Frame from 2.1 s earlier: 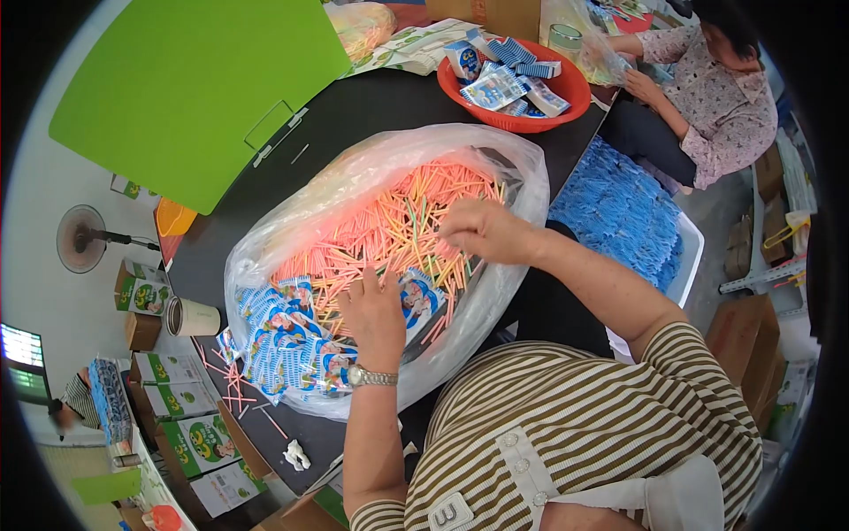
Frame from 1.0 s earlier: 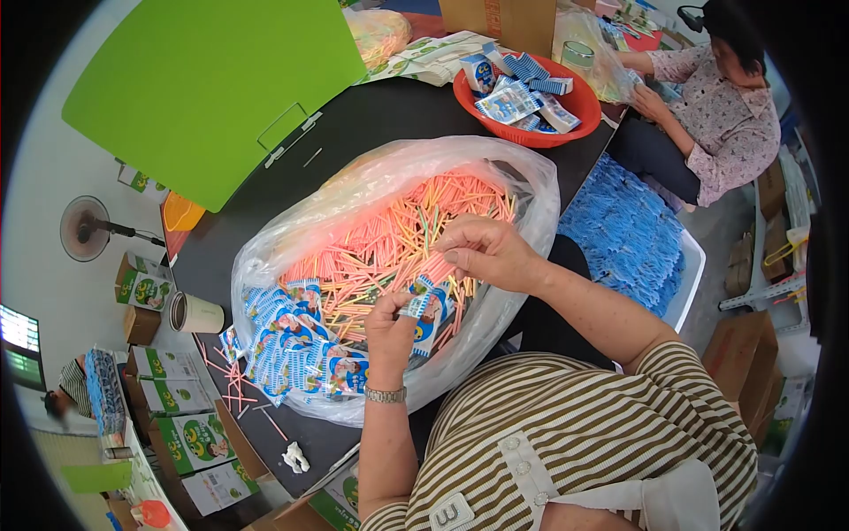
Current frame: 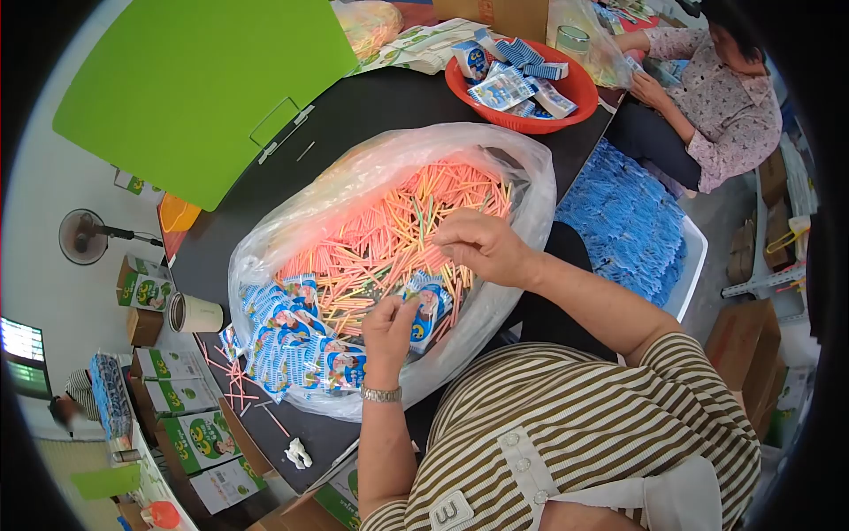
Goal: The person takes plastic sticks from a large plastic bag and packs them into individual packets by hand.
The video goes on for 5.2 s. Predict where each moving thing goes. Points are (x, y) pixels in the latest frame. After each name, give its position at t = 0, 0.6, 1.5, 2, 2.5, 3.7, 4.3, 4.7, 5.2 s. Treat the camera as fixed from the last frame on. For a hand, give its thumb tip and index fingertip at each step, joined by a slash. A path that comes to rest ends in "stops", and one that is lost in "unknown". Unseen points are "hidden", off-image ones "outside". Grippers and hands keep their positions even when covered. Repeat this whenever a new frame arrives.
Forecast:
blue and white printed packet: (424, 312) (429, 322) (351, 396) (340, 362) stops
blue and white printed packet: hidden hidden (407, 315) (407, 315) (436, 294) (429, 309) stops
bunch of pink plastic sticks: hidden hidden hidden hidden hidden (420, 200) (420, 225) (412, 238) (408, 269)
left hand: (415, 303)/(409, 315) (420, 312)/(421, 303) (361, 387)/(357, 376) (359, 362)/(333, 350) (444, 321)/(437, 294) (437, 216)/(443, 212) (399, 206)/(412, 205) (427, 240)/(440, 249) (432, 272)/(431, 269)
right hand: (447, 254)/(442, 246) (437, 301)/(417, 290) (383, 380)/(377, 375) (388, 286)/(387, 283) (465, 169)/(449, 164) (430, 207)/(426, 202) (443, 239)/(450, 234) (416, 224)/(417, 213) (422, 285)/(415, 277)

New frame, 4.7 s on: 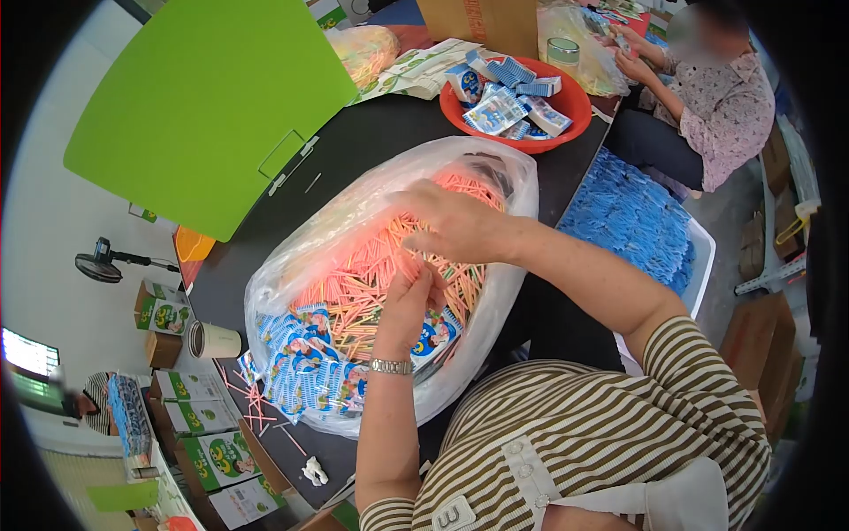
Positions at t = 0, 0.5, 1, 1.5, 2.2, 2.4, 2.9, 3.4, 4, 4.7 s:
blue and white printed packet: (435, 332) (435, 332) (437, 328) (437, 319) (431, 325) (430, 328) (427, 312) (428, 335) (433, 345) (417, 333)
bunch of pink plastic sticks: (413, 268) (410, 299) (466, 282) (448, 303) (454, 290) (442, 292) (440, 301) (437, 294) (431, 310) hidden
left hand: (427, 270)/(439, 278) (432, 300)/(432, 297) (422, 324)/(410, 321) (425, 326)/(419, 316) (420, 323)/(416, 329) (413, 321)/(414, 331) (431, 316)/(417, 322) (422, 320)/(422, 327) (423, 333)/(421, 340) (419, 345)/(408, 327)
right hand: (413, 257)/(415, 246) (423, 313)/(416, 306) (474, 284)/(472, 282) (458, 325)/(452, 320) (459, 294)/(452, 288) (450, 297)/(439, 288) (452, 322)/(443, 319) (447, 296)/(439, 290) (450, 323)/(440, 319) (465, 270)/(467, 264)

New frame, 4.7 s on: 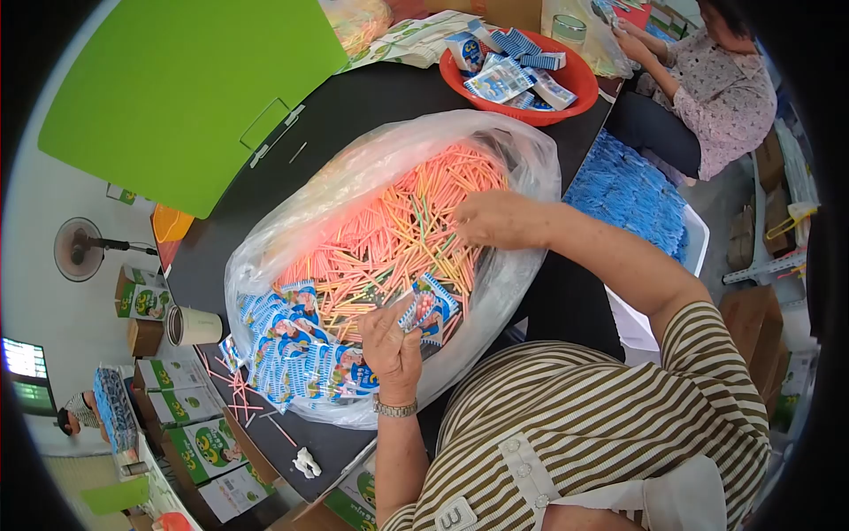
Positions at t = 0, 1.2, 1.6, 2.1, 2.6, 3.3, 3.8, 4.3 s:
blue and white printed packet: (418, 312) (418, 386) (364, 378) (352, 371) stops
blue and white printed packet: hidden (416, 307) (416, 307) (414, 312) (415, 313) (441, 313) stops
bunch of pink plastic sticks: hidden hidden hidden hidden hidden (455, 188) (414, 229) (415, 247)
left hand: (423, 325)/(410, 305) (420, 369)/(407, 352) (366, 371)/(357, 364) (474, 328)/(471, 308) (490, 327)/(490, 294) (474, 309)/(464, 280) (406, 222)/(416, 212) (388, 230)/(395, 223)
right hand: (469, 242)/(471, 236) (444, 369)/(433, 363) (375, 365)/(375, 363) (517, 194)/(521, 195) (503, 191)/(499, 195) (472, 207)/(465, 202) (429, 250)/(419, 240) (436, 235)/(429, 224)

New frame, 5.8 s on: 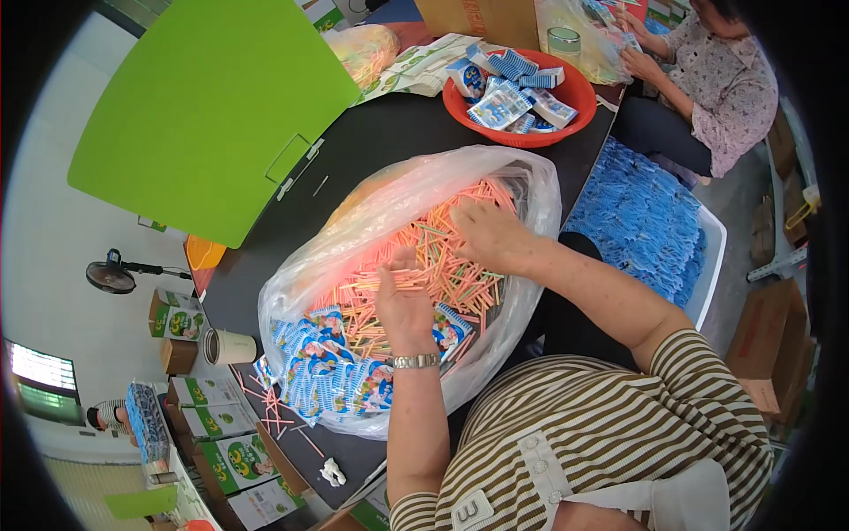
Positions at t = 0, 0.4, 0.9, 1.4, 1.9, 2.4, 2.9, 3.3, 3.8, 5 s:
blue and white printed packet: (448, 329) (448, 329) (448, 329) (448, 329) (448, 329) (448, 332) (445, 324) (447, 319) (434, 341) (421, 367)
bunch of pink plastic sticks: (409, 279) (413, 285) (393, 290) (416, 294) (427, 298) (477, 281) (446, 302) (455, 297) (439, 287) (422, 362)
left hand: (380, 265)/(398, 253) (387, 272)/(405, 260) (366, 278)/(383, 268) (431, 286)/(446, 283) (455, 312)/(455, 298) (433, 327)/(422, 316) (424, 316)/(417, 315) (434, 315)/(424, 313) (428, 320)/(427, 324) (433, 366)/(415, 352)
right hand: (457, 245)/(453, 224) (433, 304)/(431, 287) (454, 271)/(462, 262) (431, 292)/(407, 245) (440, 312)/(441, 308) (485, 281)/(479, 281) (459, 313)/(450, 313) (465, 308)/(460, 308) (455, 281)/(446, 277) (441, 364)/(430, 350)

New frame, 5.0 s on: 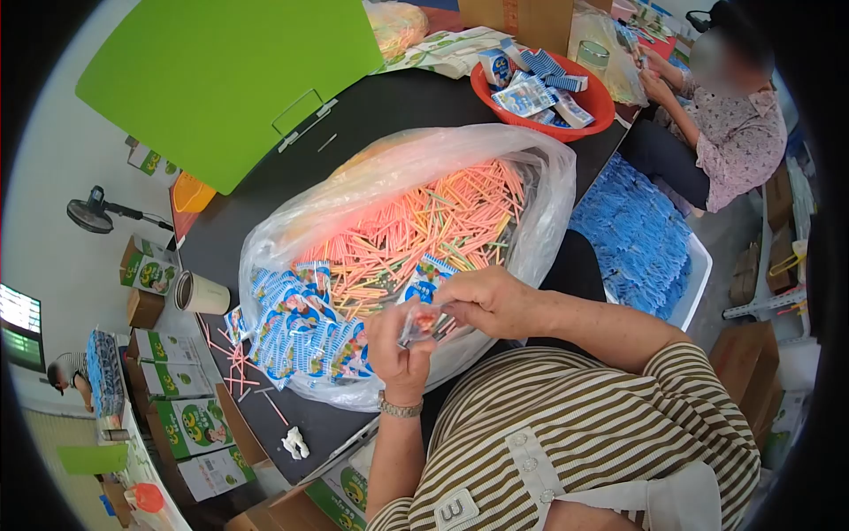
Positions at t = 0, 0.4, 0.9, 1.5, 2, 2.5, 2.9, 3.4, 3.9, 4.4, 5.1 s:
blue and white printed packet: (423, 325) (383, 361) (389, 360) (398, 372) (402, 367) (412, 372) (419, 368) (419, 370) (418, 367) (433, 353) (429, 348)
left hand: (436, 325)/(419, 307) (396, 367)/(388, 356) (389, 369)/(379, 346) (413, 371)/(401, 359) (408, 370)/(394, 358) (417, 373)/(408, 361) (412, 369)/(408, 354) (422, 371)/(415, 358) (422, 372)/(415, 356) (432, 367)/(428, 344) (434, 348)/(429, 339)
right hand: (447, 322)/(436, 307) (397, 350)/(394, 346) (410, 351)/(405, 347) (421, 365)/(405, 357) (419, 357)/(403, 349) (430, 360)/(415, 357) (442, 360)/(421, 353) (444, 362)/(426, 354) (441, 357)/(430, 353) (478, 241)/(476, 238) (452, 284)/(446, 280)

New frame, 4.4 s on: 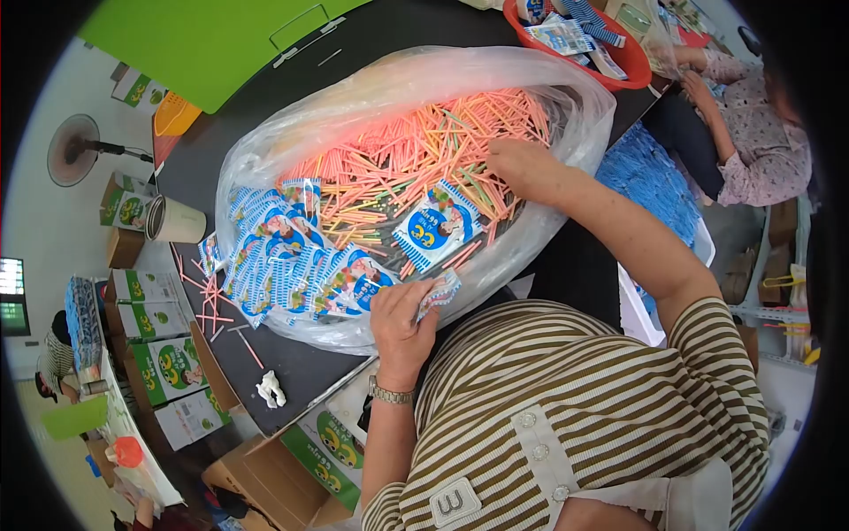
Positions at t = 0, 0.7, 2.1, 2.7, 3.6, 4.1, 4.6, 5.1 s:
blue and white printed packet: (439, 292) (434, 287) (432, 286) (436, 289) (381, 293) (346, 282) stops
blue and white printed packet: (436, 226) (436, 226) (436, 226) (436, 226) (436, 226) (436, 226) (463, 227) (467, 225)
left hand: (434, 309)/(434, 281) (439, 287)/(435, 275) (436, 292)/(436, 269) (443, 292)/(444, 271) (403, 294)/(389, 276) (388, 300)/(384, 284) (469, 259)/(470, 232) (470, 254)/(468, 227)
right hand: (497, 172)/(496, 168) (477, 210)/(470, 204) (457, 282)/(443, 271) (466, 267)/(440, 248) (406, 287)/(401, 276) (366, 289)/(354, 279) (528, 154)/(520, 144) (500, 144)/(492, 133)

